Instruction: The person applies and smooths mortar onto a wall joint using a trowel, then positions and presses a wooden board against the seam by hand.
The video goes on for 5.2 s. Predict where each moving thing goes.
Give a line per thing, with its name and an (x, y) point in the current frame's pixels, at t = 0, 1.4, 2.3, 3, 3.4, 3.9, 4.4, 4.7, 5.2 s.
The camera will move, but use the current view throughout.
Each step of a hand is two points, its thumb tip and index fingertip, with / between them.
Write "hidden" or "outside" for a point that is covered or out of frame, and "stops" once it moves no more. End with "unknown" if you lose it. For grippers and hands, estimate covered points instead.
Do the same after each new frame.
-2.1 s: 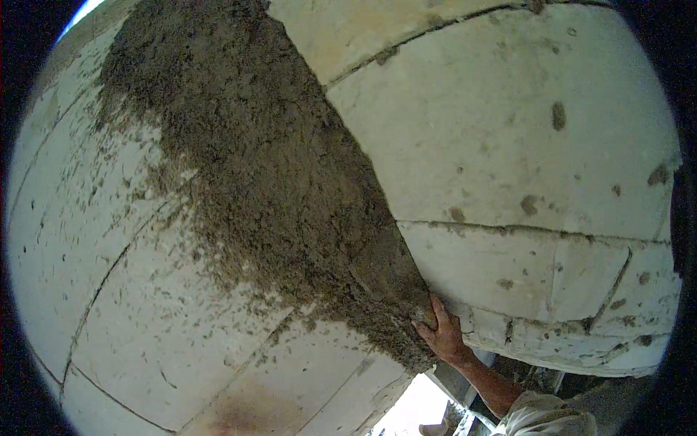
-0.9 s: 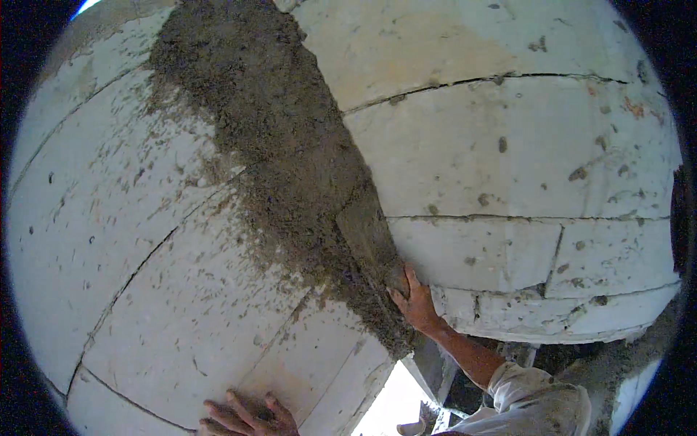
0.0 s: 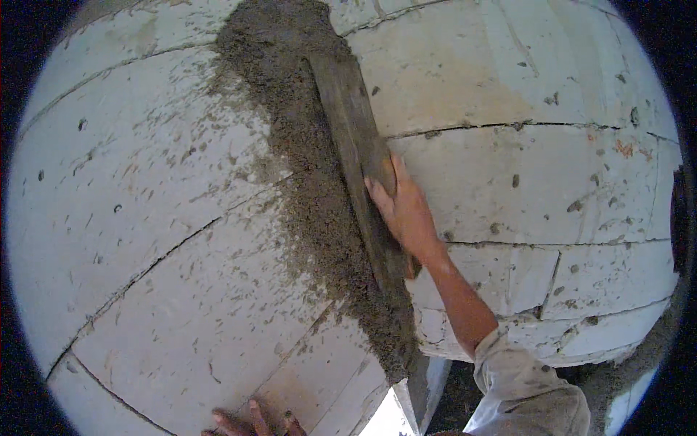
wooden plastering float: (359, 163) (341, 104) (358, 131) (348, 97) (371, 203) (376, 211) (362, 163) (379, 229) (382, 278)
right hand: (370, 181)/(391, 152) (342, 93)/(361, 73) (363, 130)/(384, 105) (336, 73)/(348, 51) (382, 228)/(401, 193) (382, 232)/(401, 200) (356, 140)/(373, 109) (380, 239)/(397, 211) (397, 303)/(411, 277)

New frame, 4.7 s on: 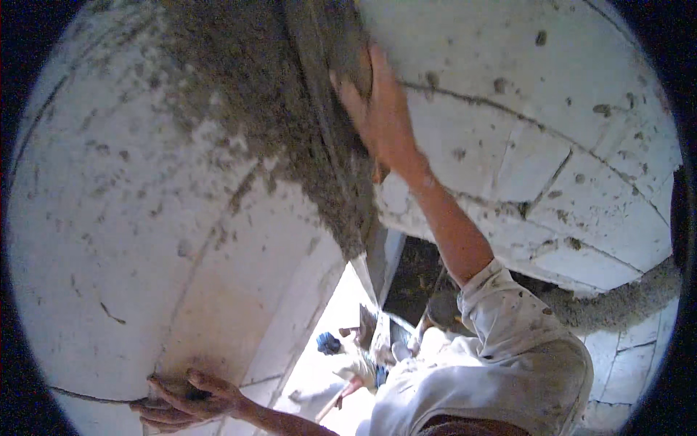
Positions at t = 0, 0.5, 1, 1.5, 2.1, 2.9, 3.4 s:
wooden plastering float: (338, 71) (341, 138) (366, 205) (380, 243) (442, 290) (423, 325) (431, 309)
left hand: (197, 377)/(146, 378) (197, 379)/(151, 384) (182, 379)/(139, 388) (184, 372)/(143, 380) (377, 371)/(351, 363) (387, 378)/(373, 372) (217, 394)/(175, 412)
right hand: (339, 82)/(365, 50) (359, 171)/(378, 139) unknown

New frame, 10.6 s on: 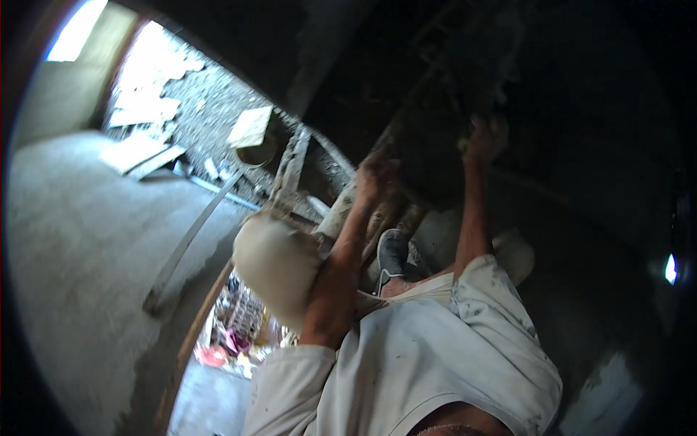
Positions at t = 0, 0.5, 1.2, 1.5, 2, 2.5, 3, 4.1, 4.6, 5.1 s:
metal trowel with wooden handle: (460, 147) (452, 173) (464, 166) (487, 183) (446, 154) (473, 175) (459, 176) (484, 170) (471, 161) (464, 174)
right hand: (477, 113)/(488, 108) (469, 159)/(475, 159) (479, 147)/(493, 147) (525, 183)/(541, 182) (468, 128)/(471, 134) (486, 162)/(492, 156) (480, 157)/(486, 157) (515, 164)/(522, 169) (499, 142)/(506, 146) (494, 159)/(502, 158)

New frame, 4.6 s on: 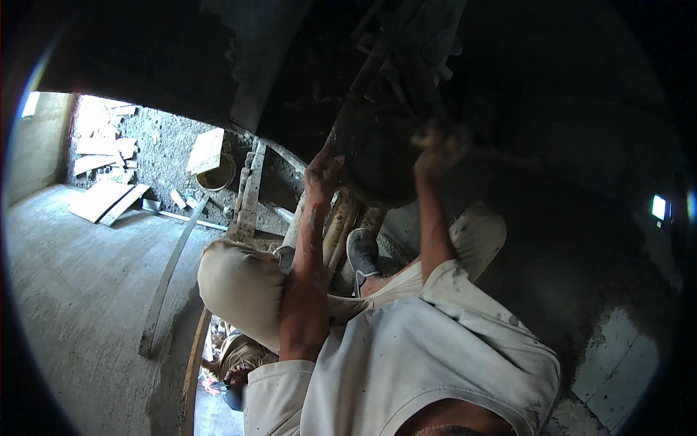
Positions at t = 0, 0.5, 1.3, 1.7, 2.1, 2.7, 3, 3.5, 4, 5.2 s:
metal trowel with wooden handle: (409, 146) (406, 161) (402, 152) (389, 169) (401, 143) (421, 157) (410, 126) (416, 158) (425, 170) (389, 222)
left hand: (341, 155)/(331, 142) (339, 159)/(329, 143) (340, 161)/(330, 148) (328, 164)/(317, 149) (342, 159)/(332, 145) (339, 155)/(331, 142) (336, 160)/(327, 145) (341, 158)/(333, 144) (347, 159)/(339, 143) (276, 170)/(259, 156)
right hand: (434, 119)/(443, 121) (434, 138)/(442, 135) (408, 126)/(410, 124) (411, 149)/(423, 140) (419, 113)/(427, 107) (454, 145)/(464, 141) (430, 88)/(443, 87) (452, 154)/(464, 143) (437, 179)/(434, 166) (389, 199)/(391, 188)

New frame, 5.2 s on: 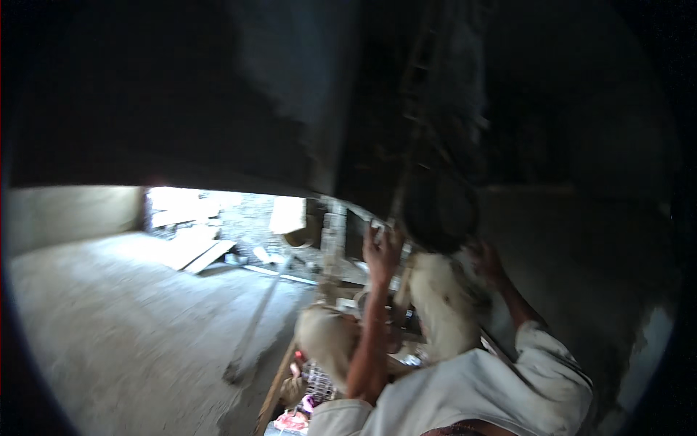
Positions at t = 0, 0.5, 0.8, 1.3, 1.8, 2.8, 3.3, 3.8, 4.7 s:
metal trowel with wooden handle: (466, 264) (384, 252) hidden hidden hidden hidden (535, 263) (487, 217) (460, 259)
right hand: (465, 246)/(468, 237) (455, 366)/(418, 354) unknown

